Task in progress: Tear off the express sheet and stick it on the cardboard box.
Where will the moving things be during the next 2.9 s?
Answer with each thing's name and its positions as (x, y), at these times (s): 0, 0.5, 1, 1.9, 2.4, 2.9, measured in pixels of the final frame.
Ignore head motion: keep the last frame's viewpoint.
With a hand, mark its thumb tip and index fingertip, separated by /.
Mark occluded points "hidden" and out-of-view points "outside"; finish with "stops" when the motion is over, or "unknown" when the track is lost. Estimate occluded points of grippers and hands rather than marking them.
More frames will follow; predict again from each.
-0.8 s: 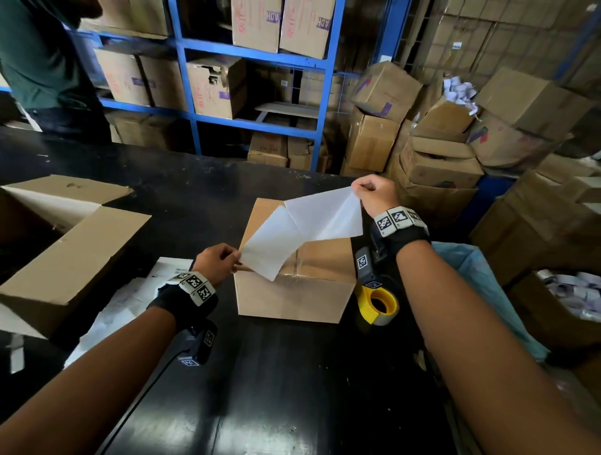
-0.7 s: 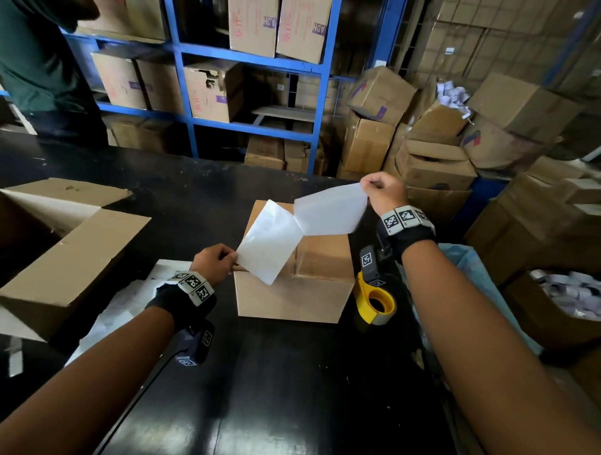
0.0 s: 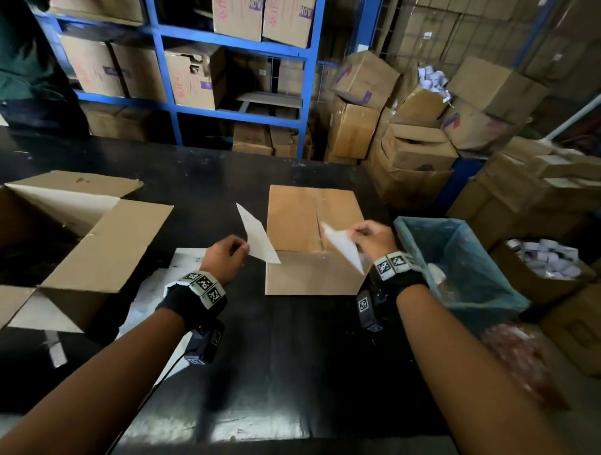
white shipping label: (257, 236) (252, 258) (262, 264) (293, 222) (293, 214) (290, 217)
translucent white backing paper: (345, 247) (276, 323) stops
left hand: (247, 244)/(246, 249) (234, 277)/(233, 280) (254, 296)/(252, 296) (270, 217)/(270, 218) (273, 208)/(273, 210) (271, 212)/(271, 213)
right hand: (351, 234)/(351, 231) (287, 304)/(282, 305) (266, 259)/(269, 265) (311, 216)/(307, 218) (309, 206)/(311, 209) (306, 209)/(307, 212)

